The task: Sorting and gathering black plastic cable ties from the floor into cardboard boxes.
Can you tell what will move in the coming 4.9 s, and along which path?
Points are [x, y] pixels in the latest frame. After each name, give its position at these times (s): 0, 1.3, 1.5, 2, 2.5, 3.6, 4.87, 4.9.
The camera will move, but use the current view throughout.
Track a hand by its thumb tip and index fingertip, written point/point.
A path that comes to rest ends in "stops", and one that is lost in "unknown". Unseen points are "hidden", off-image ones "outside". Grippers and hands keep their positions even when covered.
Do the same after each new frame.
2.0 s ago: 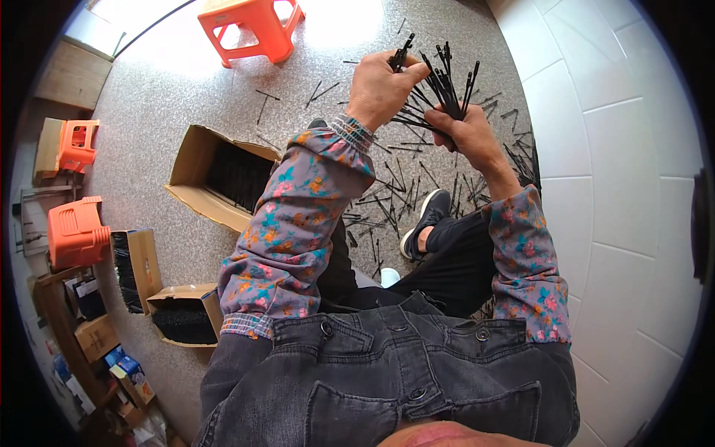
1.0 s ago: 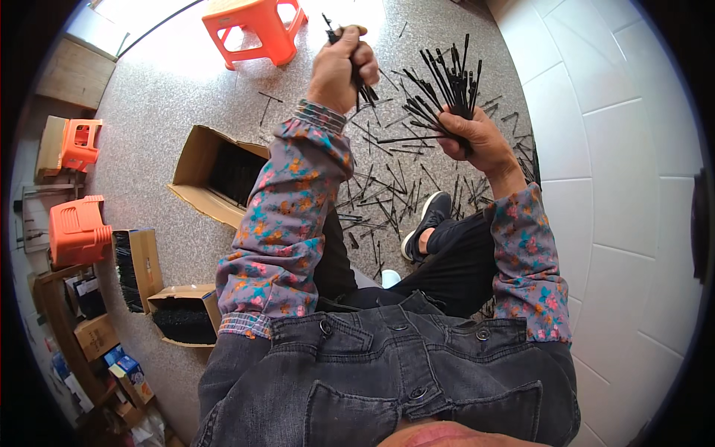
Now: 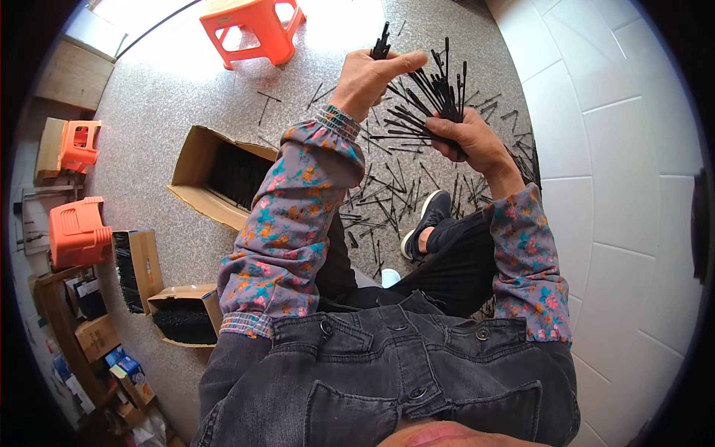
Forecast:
tight bundle of black cable ties: [379, 58] [385, 65] [380, 65] [378, 63] [341, 67] [333, 58] [396, 71] [394, 71]
left hand: [418, 61]/[409, 67] [420, 75]/[417, 74] [416, 77]/[419, 76] [415, 65]/[421, 69] [344, 29]/[358, 30] [337, 17]/[352, 34] [433, 71]/[427, 77] [431, 68]/[425, 75]
right hand: [430, 121]/[435, 130] [429, 121]/[437, 133] [429, 120]/[438, 132] [428, 126]/[439, 138] [434, 131]/[439, 144] [429, 116]/[436, 133] [428, 111]/[432, 123] [427, 110]/[432, 123]

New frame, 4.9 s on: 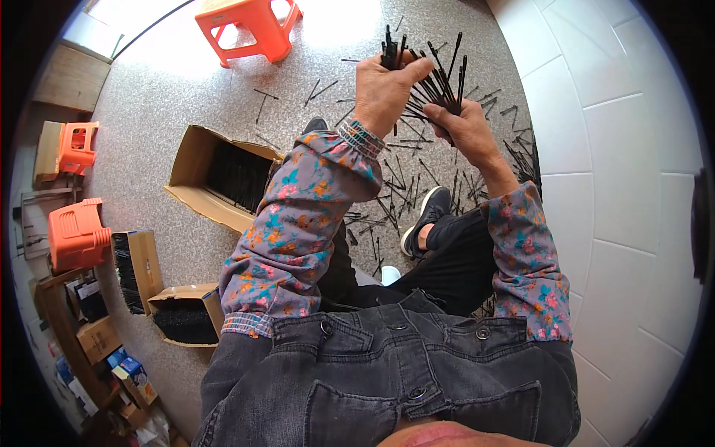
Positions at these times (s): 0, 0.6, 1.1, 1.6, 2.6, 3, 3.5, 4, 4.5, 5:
tight bundle of black cable ties: [392, 67] [359, 58] [408, 73] [389, 67] [372, 59] [401, 74] [410, 84] [391, 77] [376, 67] [412, 80]
left hand: [430, 64]/[424, 71] [375, 27]/[381, 44] [443, 82]/[431, 89] [416, 57]/[419, 73] [393, 38]/[399, 46] [422, 67]/[425, 73] [440, 74]/[444, 84] [414, 49]/[422, 55] [386, 28]/[400, 29] [450, 81]/[443, 81]

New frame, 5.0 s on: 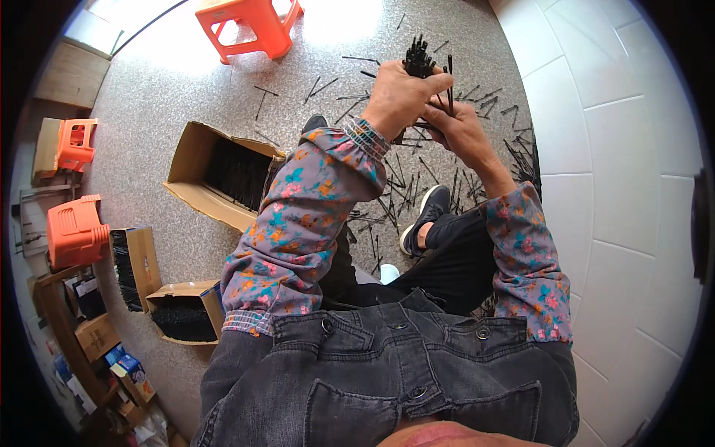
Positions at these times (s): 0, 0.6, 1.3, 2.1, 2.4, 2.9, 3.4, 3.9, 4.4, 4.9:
tight bundle of black cable ties: [413, 78] [332, 80] [394, 144] [407, 152] [408, 142] [402, 90] [405, 91] [417, 98] [278, 77] hidden
left hand: [451, 80]/[444, 80] [342, 48]/[345, 58] [430, 108]/[440, 149] [439, 140]/[437, 148] [434, 118]/[429, 126] [411, 58]/[409, 62] [412, 61]/[417, 69] [438, 89]/[448, 100] [297, 51]/[319, 61] [213, 162]/[206, 164]
right hand: [423, 108]/[422, 121] [452, 90]/[438, 97] [427, 145]/[429, 140] [436, 83]/[406, 103] [447, 77]/[411, 87] [443, 88]/[411, 86] [438, 77]/[410, 96] [418, 132]/[425, 144] [407, 116]/[394, 127] [410, 124]/[402, 135]

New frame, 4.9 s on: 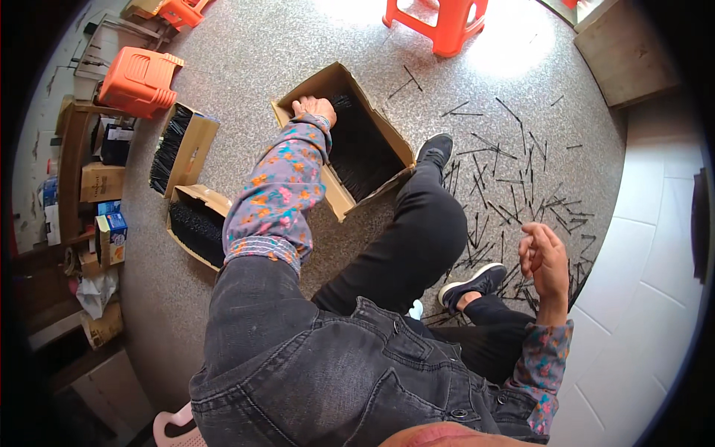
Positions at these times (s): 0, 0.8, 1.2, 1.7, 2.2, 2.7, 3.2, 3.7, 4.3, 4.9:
left hand: [328, 111]/[319, 107] [330, 123]/[325, 120] [325, 120]/[323, 120] [326, 128]/[324, 122] [326, 128]/[323, 126] [327, 129]/[324, 128] [328, 150]/[319, 138] [333, 163]/[329, 162] [332, 108]/[318, 106] [353, 116]/[334, 107]
right hand: [540, 227]/[526, 228] [527, 234]/[516, 238] [525, 237]/[515, 239] [523, 237]/[514, 240] [521, 238]/[513, 240] [520, 239]/[512, 241] [516, 240]/[508, 242] [518, 242]/[510, 244] [516, 246]/[507, 246] [508, 246]/[501, 249]

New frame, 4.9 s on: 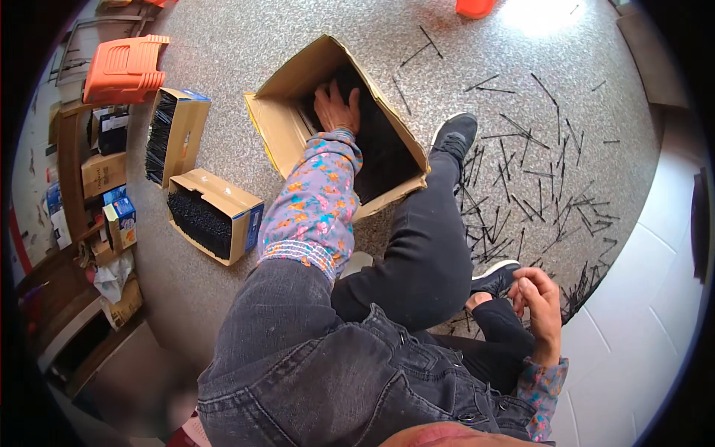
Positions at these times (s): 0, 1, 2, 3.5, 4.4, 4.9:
left hand: [356, 90]/[332, 79] [378, 106]/[340, 94] [390, 123]/[355, 104] [353, 73]/[331, 80] [298, 54]/[299, 51] [335, 148]/[339, 147]

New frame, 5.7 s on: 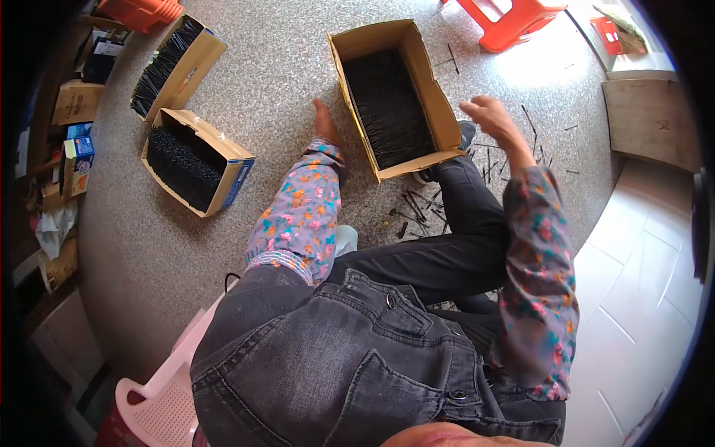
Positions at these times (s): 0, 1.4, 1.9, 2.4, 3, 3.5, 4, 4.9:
left hand: [313, 101]/[327, 103] [366, 54]/[361, 65] [363, 50]/[362, 62] [373, 35]/[370, 40] [582, 246]/[577, 237] [567, 234]/[562, 223] [545, 151]/[537, 138] [552, 130]/[543, 113]
right hand: [464, 107]/[469, 110] [504, 91]/[496, 87] [543, 157]/[534, 152] [450, 244]/[447, 243] [537, 239]/[538, 237] [461, 374]/[456, 377] [392, 363]/[383, 372] [419, 354]/[408, 362]

